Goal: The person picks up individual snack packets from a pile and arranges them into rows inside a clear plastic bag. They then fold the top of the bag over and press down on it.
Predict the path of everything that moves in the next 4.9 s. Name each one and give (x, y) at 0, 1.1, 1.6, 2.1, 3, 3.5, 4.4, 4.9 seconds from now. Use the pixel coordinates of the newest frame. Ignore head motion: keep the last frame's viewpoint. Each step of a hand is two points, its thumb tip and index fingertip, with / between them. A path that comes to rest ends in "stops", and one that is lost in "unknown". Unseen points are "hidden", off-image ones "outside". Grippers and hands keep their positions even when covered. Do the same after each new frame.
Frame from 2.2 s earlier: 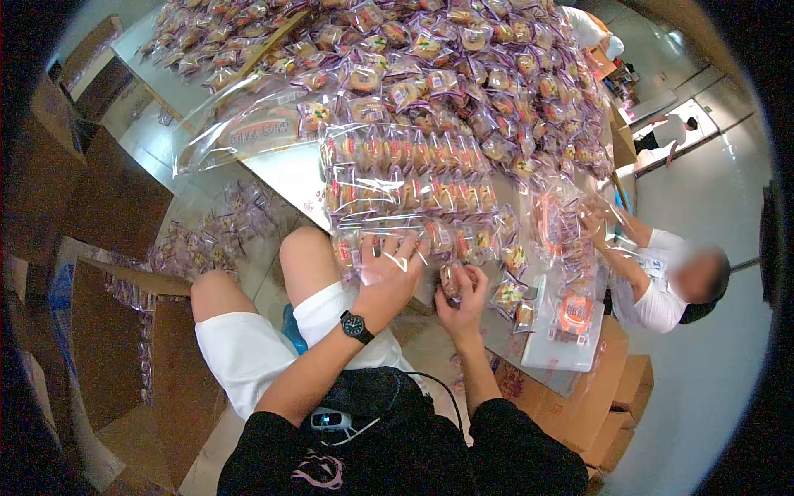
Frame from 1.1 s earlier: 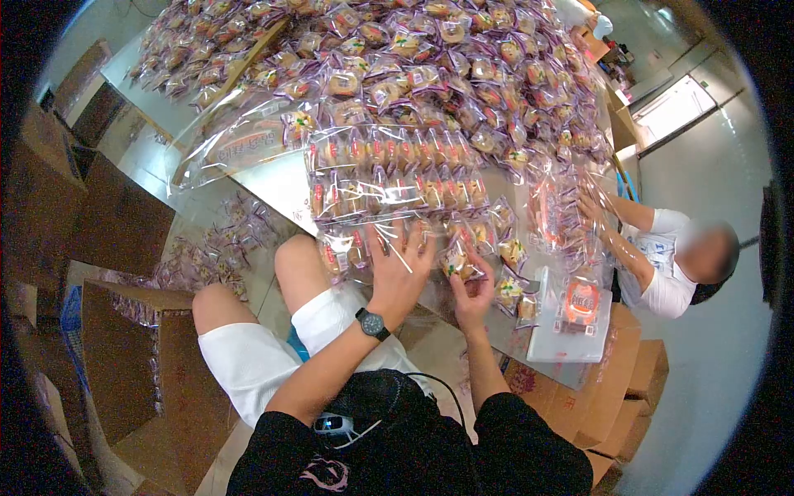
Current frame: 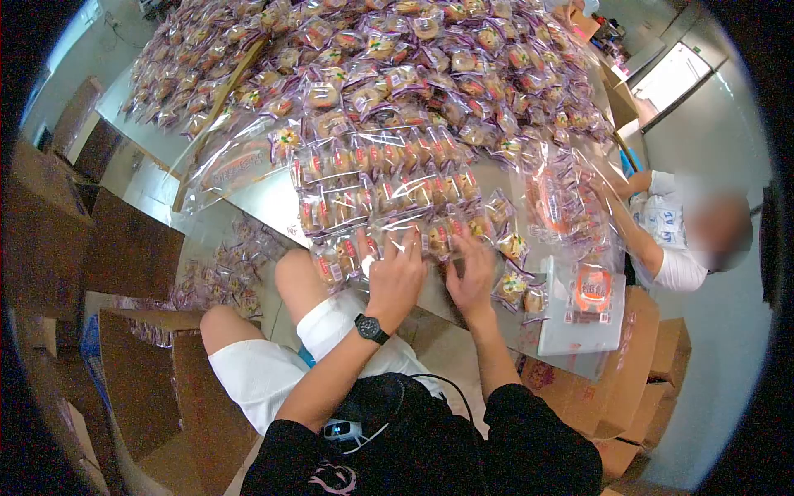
clear plastic bag of snacks: (395, 205) (386, 209) (385, 209) (382, 211) (365, 208) (363, 206) (380, 211) (381, 214)
purple-edged snack packet: (439, 241) (424, 239) (414, 235) (415, 239) hidden hidden hidden hidden
purple-edged snack packet: hidden hidden hidden hidden (395, 84) (387, 75) (450, 289) (463, 289)
left hand: (419, 262)/(417, 237) (390, 288)/(392, 251) (401, 275)/(399, 255) (396, 268)/(395, 248) (388, 274)/(392, 255) (387, 277)/(391, 253) (396, 289)/(391, 257) (418, 319)/(415, 275)
right hand: (452, 262)/(457, 235) (433, 267)/(442, 242) (424, 265)/(416, 244) (424, 159)/(433, 135) (382, 98)/(404, 78) (377, 89)/(398, 71) (427, 309)/(446, 276) (461, 304)/(455, 273)

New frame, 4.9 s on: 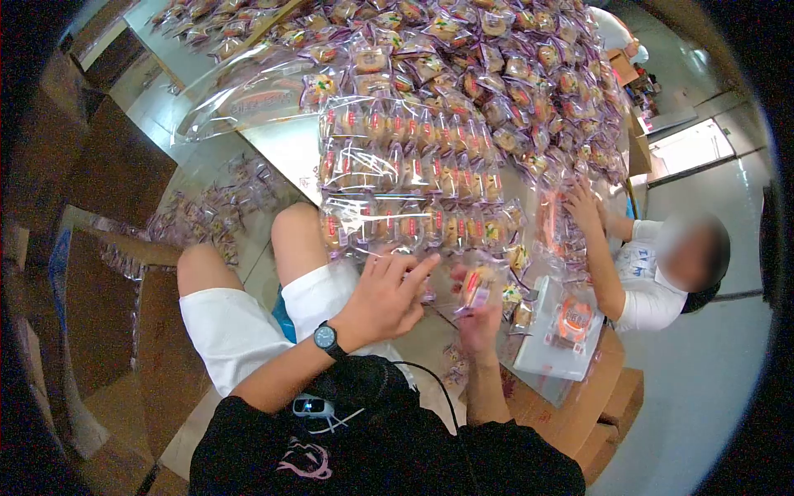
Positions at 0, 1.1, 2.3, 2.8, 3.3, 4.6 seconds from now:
purple-edged snack packet: (478, 288) (428, 258) (424, 233) (425, 223) hidden hidden
left hand: (423, 307)/(434, 262) (399, 242)/(407, 222) (391, 245)/(398, 225) (392, 244)/(400, 220) (391, 247)/(400, 219) (386, 303)/(385, 277)
right hand: (472, 301)/(468, 270) (422, 273)/(422, 258) (417, 264)/(421, 227) (459, 246)/(458, 217) (440, 255)/(442, 211) (426, 296)/(447, 266)

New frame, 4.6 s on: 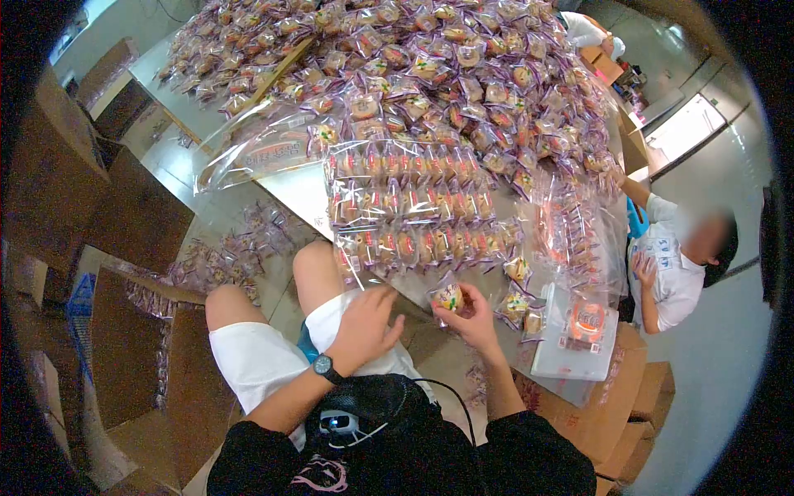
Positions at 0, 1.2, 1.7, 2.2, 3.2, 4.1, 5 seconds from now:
purple-edged snack packet: (449, 298) (434, 276) (419, 273) (426, 259) (410, 245) (408, 242) hidden
left hand: (399, 320)/(397, 297) (403, 274)/(403, 247) (399, 270)/(400, 245) (396, 263)/(393, 240) (382, 266)/(383, 245) (399, 266)/(404, 234) (409, 277)/(403, 236)
right hand: (436, 312)/(453, 283) (417, 283)/(446, 250) (413, 285)/(420, 270) (427, 272)/(432, 252) (410, 264)/(404, 237) (424, 257)/(415, 233) (422, 265)/(424, 231)

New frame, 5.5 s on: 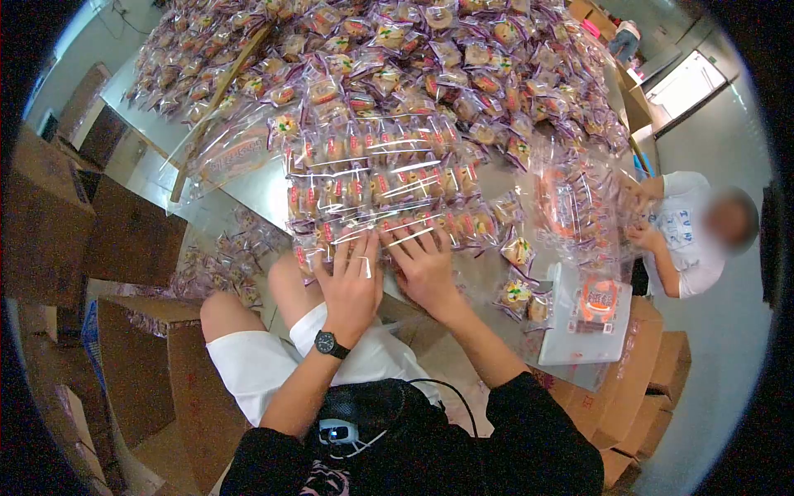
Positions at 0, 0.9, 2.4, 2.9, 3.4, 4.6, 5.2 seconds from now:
left hand: (374, 270)/(374, 237) (371, 263)/(372, 230) (312, 291)/(299, 260) (313, 292)/(299, 256) (305, 290)/(298, 258) (332, 278)/(314, 234) (333, 269)/(323, 231)
right hand: (397, 261)/(386, 235) (381, 256)/(380, 228) (351, 285)/(352, 247) (329, 285)/(326, 244) (323, 272)/(308, 250) (351, 273)/(345, 236) (366, 267)/(354, 237)

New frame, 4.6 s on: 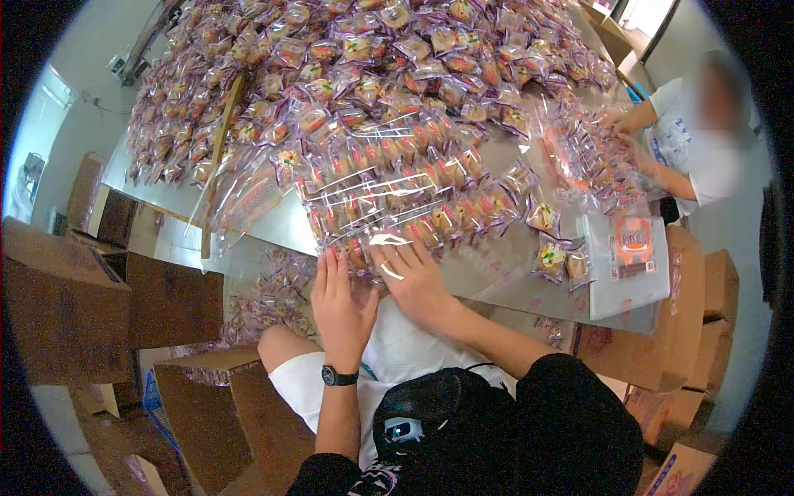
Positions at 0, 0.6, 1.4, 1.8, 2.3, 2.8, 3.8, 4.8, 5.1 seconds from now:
left hand: (371, 288)/(343, 252) (370, 280)/(351, 247) (421, 343)/(418, 315) (456, 337)/(454, 304) (296, 352)/(275, 341) (318, 334)/(293, 326) (319, 307)/(312, 312) (329, 307)/(321, 313) (319, 308)/(314, 316)
right hand: (387, 279)/(372, 246) (400, 269)/(381, 245) (439, 280)/(435, 249) (438, 261)/(439, 240) (471, 307)/(469, 284) (482, 288)/(486, 261) (452, 284)/(447, 246) (452, 302)/(438, 285) (471, 303)/(440, 285)

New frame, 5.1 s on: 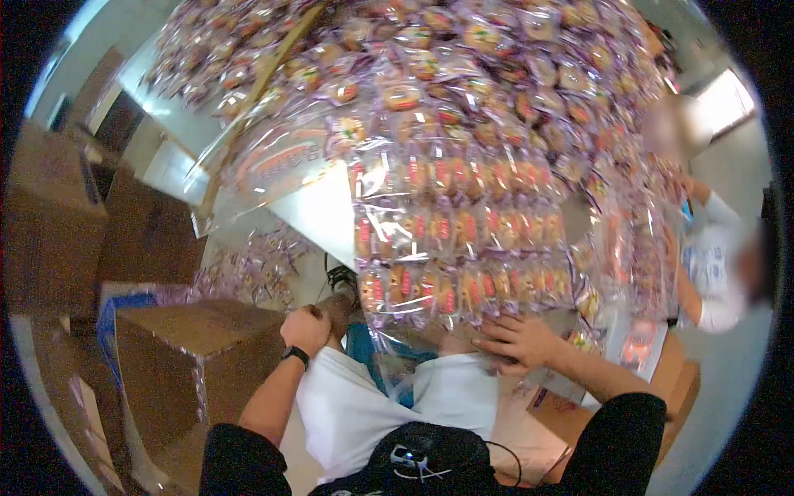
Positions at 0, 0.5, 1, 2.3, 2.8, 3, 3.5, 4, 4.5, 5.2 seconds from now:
left hand: (325, 311)/(314, 316) (291, 316)/(289, 322) (271, 329)/(273, 331) (272, 327)/(272, 331) (273, 327)/(271, 331) (275, 327)/(274, 330) (273, 328)/(273, 330) (272, 328)/(271, 327) (313, 348)/(290, 327) (327, 315)/(313, 316)
right hand: (497, 367)/(476, 341) (507, 360)/(486, 341) (513, 358)/(500, 335) (512, 356)/(498, 333) (510, 358)/(493, 335) (509, 359)/(492, 334) (510, 359)/(492, 334) (504, 363)/(486, 335) (505, 367)/(492, 348) (381, 125)/(383, 71)

